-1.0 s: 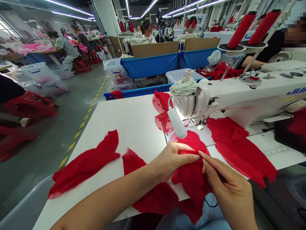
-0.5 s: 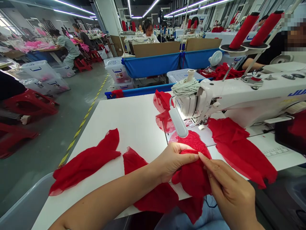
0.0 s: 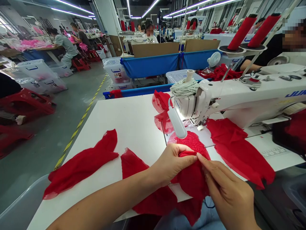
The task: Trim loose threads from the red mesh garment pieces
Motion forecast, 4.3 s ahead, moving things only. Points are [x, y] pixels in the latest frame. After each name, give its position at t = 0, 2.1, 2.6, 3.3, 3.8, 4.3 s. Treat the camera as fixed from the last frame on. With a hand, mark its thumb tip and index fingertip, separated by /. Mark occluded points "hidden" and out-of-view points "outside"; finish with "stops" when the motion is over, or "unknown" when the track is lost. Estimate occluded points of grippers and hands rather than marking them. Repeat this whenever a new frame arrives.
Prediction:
red mesh garment piece with lace: [190, 171] [193, 162] [193, 160] [200, 168] [203, 174] [205, 185]
left hand: [202, 156]/[199, 164] [200, 194]/[203, 189] [208, 190]/[205, 188] [212, 173]/[207, 171] [235, 204]/[213, 183] [205, 180]/[190, 184]
right hand: [207, 169]/[198, 154] [232, 190]/[225, 180] unknown

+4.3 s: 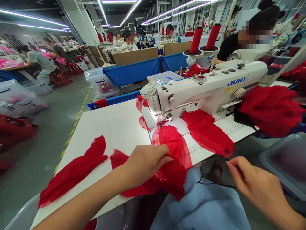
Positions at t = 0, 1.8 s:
red mesh garment piece with lace: [172, 160] [190, 165]
left hand: [171, 156]/[163, 162] [202, 165]/[203, 162]
right hand: [230, 165]/[234, 173] [213, 159]/[208, 163]

